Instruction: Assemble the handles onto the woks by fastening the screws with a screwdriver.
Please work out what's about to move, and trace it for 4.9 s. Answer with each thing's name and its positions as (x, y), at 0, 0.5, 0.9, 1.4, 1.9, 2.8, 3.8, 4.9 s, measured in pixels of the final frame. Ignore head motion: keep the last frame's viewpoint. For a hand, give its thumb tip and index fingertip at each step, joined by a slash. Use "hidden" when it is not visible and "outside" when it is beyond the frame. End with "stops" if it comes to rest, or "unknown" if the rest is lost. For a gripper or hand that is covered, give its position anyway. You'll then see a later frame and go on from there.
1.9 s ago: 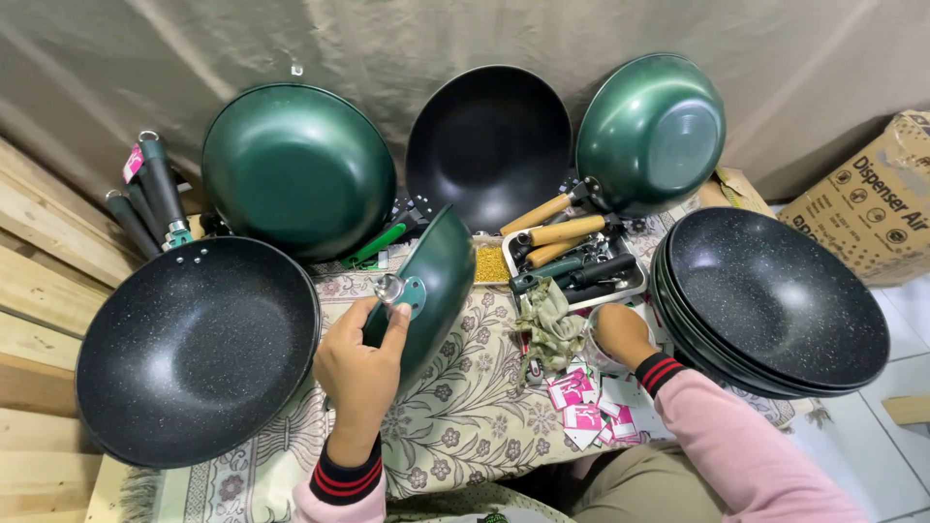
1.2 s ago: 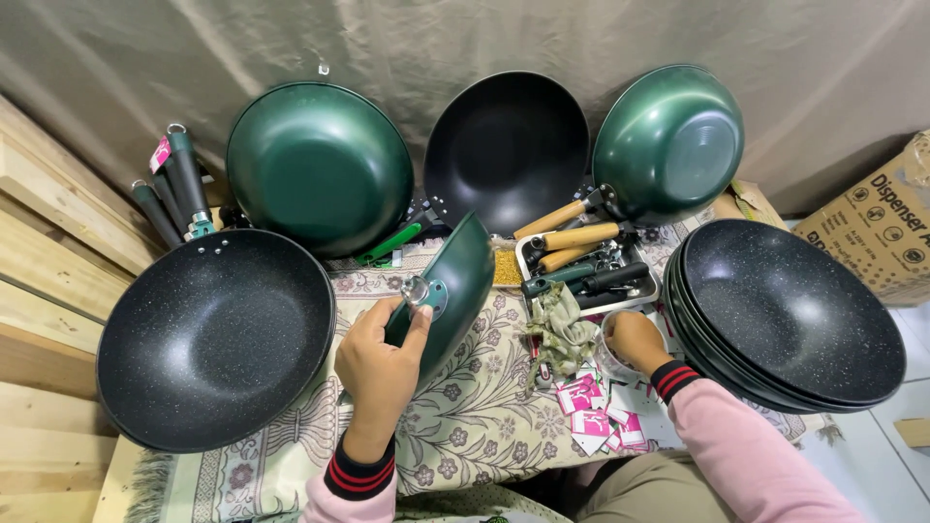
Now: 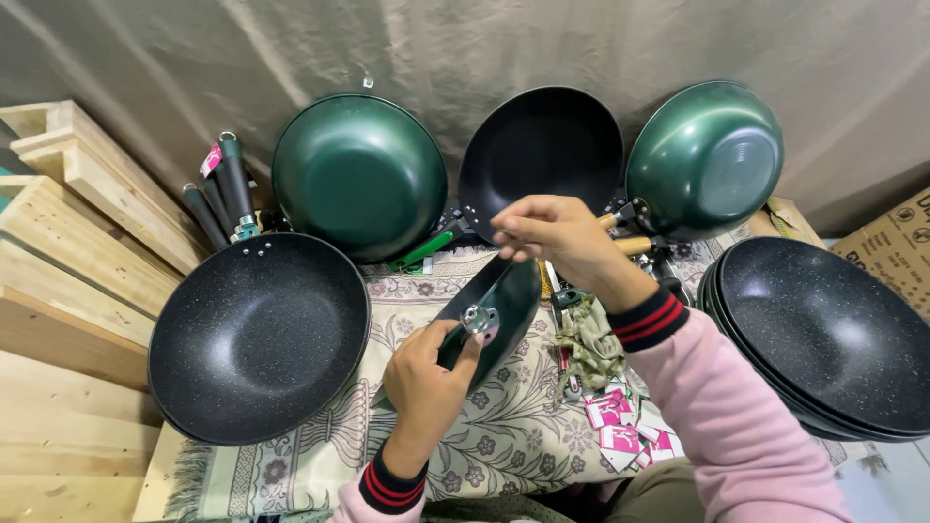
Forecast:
green wok: (491, 320) (485, 331) (483, 336) (486, 337) (488, 336) (485, 337) (470, 272) (458, 272)
metal handle bracket: (480, 321) (478, 325) (480, 327) (480, 327) (484, 327) (478, 317) (454, 276) (439, 271)
left hand: (481, 335)/(462, 339) (472, 341)/(460, 339) (474, 343)/(460, 343) (474, 341)/(461, 342) (476, 342)/(463, 342) (481, 331)/(461, 334) (462, 288)/(455, 318) (449, 282)/(447, 312)
right hand: (503, 223)/(497, 223) (461, 314)/(453, 311) (478, 313)/(472, 330) (478, 322)/(473, 332) (480, 325)/(475, 334) (496, 313)/(442, 313) (637, 298)/(636, 295) (642, 333)/(638, 332)

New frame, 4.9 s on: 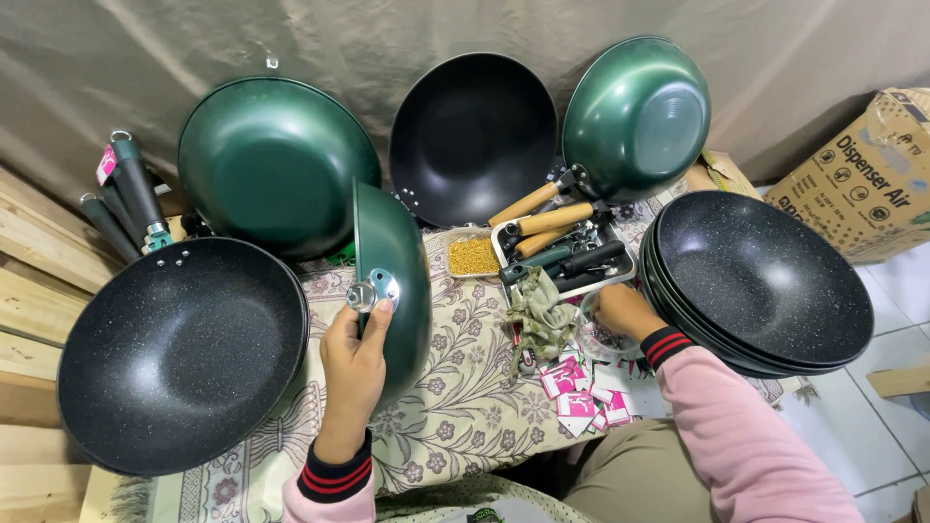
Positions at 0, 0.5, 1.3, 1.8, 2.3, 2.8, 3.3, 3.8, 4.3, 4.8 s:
metal handle bracket: (372, 292) (380, 292) (387, 304) (384, 306) (389, 308) (388, 308) (386, 305) (377, 306) (383, 304) (385, 305)
left hand: (384, 302)/(386, 334) (387, 304)/(391, 335) (394, 310)/(398, 341) (396, 311)/(404, 336) (398, 314)/(408, 335) (396, 310)/(410, 330) (393, 314)/(406, 325) (386, 305)/(404, 310) (389, 311)/(402, 329) (394, 305)/(410, 323)
right hand: (598, 314)/(594, 313) (597, 313)/(600, 316) (526, 295)/(527, 289) (409, 301)/(400, 301) (408, 308)/(409, 317) (404, 309)/(397, 302) (406, 307)/(402, 304) (410, 318)/(400, 303) (412, 317)/(410, 314) (414, 301)/(402, 302)

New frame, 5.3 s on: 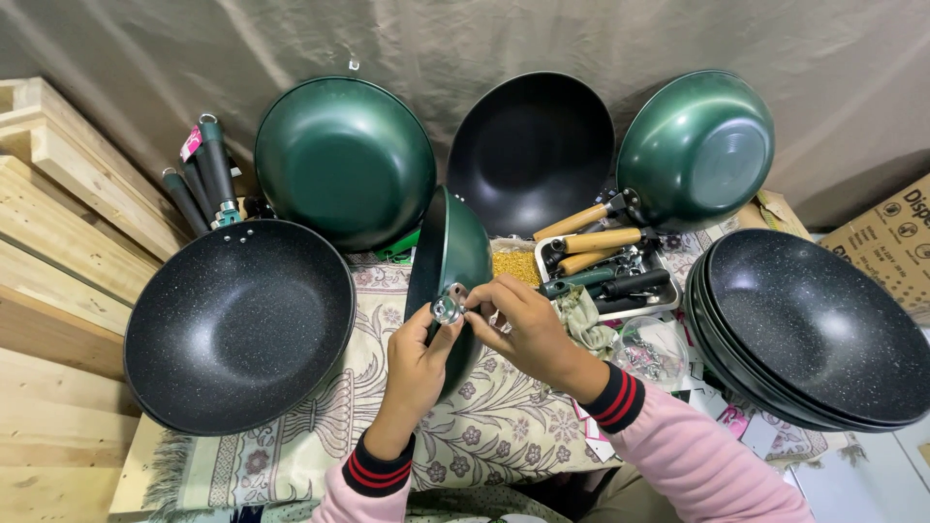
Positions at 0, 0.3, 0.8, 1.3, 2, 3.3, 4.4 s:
metal handle bracket: (449, 305) (447, 305) (448, 306) (449, 307) (446, 306) (446, 306) (471, 270)
left hand: (458, 308)/(465, 334) (456, 299)/(466, 327) (451, 308)/(461, 339) (454, 308)/(461, 344) (448, 309)/(461, 314) (448, 311)/(461, 305) (463, 326)/(453, 284)
right hand: (468, 311)/(467, 303) (467, 306)/(461, 306) (463, 312)/(461, 306) (465, 313)/(468, 307) (466, 312)/(459, 310) (481, 305)/(459, 309) (487, 283)/(487, 272)

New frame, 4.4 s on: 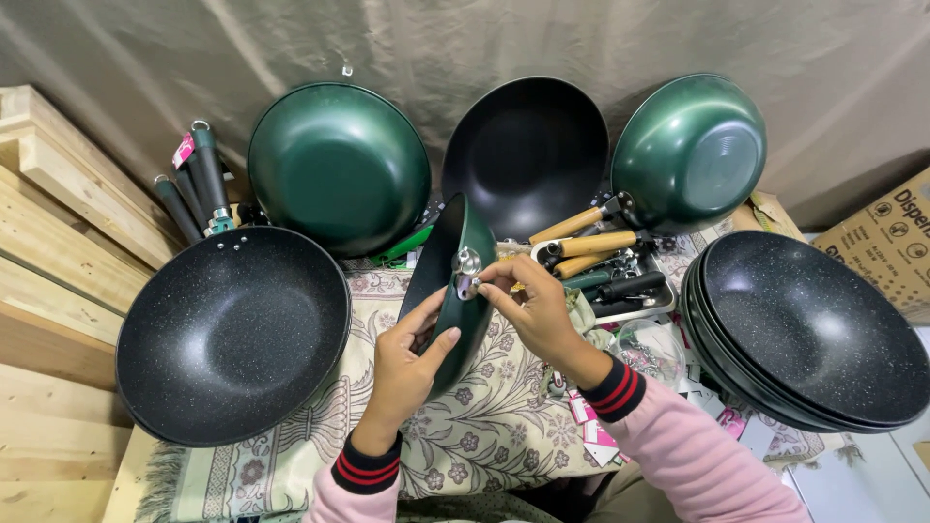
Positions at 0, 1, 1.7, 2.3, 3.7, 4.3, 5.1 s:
green wok: (450, 296) (434, 296) (444, 294) (459, 308) (454, 325) (462, 308) (452, 296)
metal handle bracket: (466, 272) (430, 248) (438, 257) (469, 286) (471, 298) (478, 285) (450, 264)
left hand: (459, 327)/(449, 286) (423, 306)/(411, 268) (429, 314)/(418, 277) (451, 335)/(450, 296) (446, 343)/(450, 301) (461, 348)/(460, 272) (449, 348)/(423, 253)
right hand: (483, 284)/(483, 274) (640, 362)/(632, 354) (636, 360)/(645, 352) (543, 267)/(543, 257) (473, 280)/(437, 279) (480, 263)/(438, 241) (643, 344)/(650, 345)

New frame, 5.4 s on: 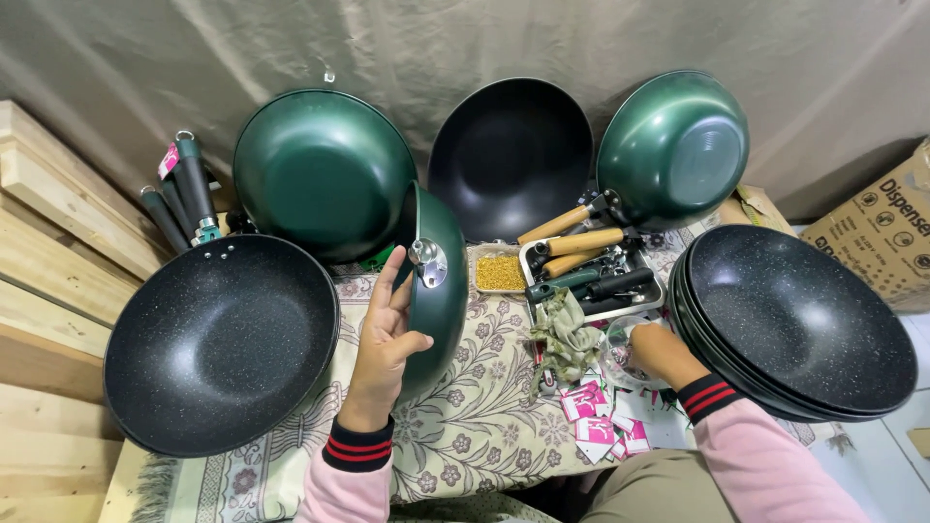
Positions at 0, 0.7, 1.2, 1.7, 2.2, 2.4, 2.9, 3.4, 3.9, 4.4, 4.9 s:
metal handle bracket: (427, 260) (417, 257) (414, 253) (417, 253) (417, 256) (418, 255) (420, 257) (419, 257) (439, 268) stops
right hand: (632, 361)/(638, 353) (630, 356)/(639, 350) (623, 350)/(620, 344) (622, 352)/(622, 347) (622, 360)/(625, 351) (626, 358)/(633, 350) (626, 358)/(631, 352) (628, 359)/(629, 353) (562, 296)/(563, 291) (458, 254)/(452, 250) (458, 260)/(456, 262)

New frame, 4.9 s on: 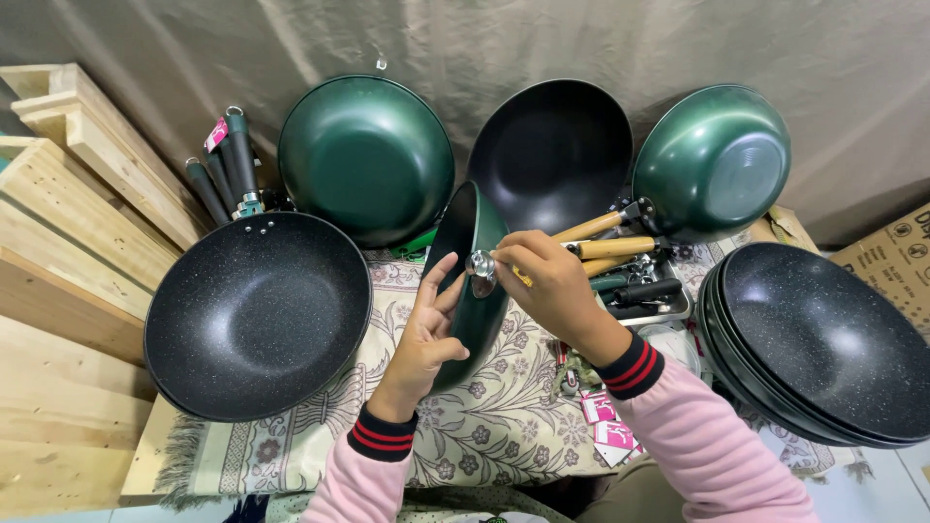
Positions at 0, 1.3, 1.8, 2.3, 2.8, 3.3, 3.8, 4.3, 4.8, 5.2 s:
right hand: (499, 260)/(497, 262) (496, 261)/(491, 242) (494, 260)/(498, 256) (494, 265)/(498, 256) (501, 261)/(494, 249) (498, 260)/(492, 244) (495, 261)/(489, 254) (493, 261)/(495, 261) (491, 261)/(487, 259) (496, 258)/(491, 251)

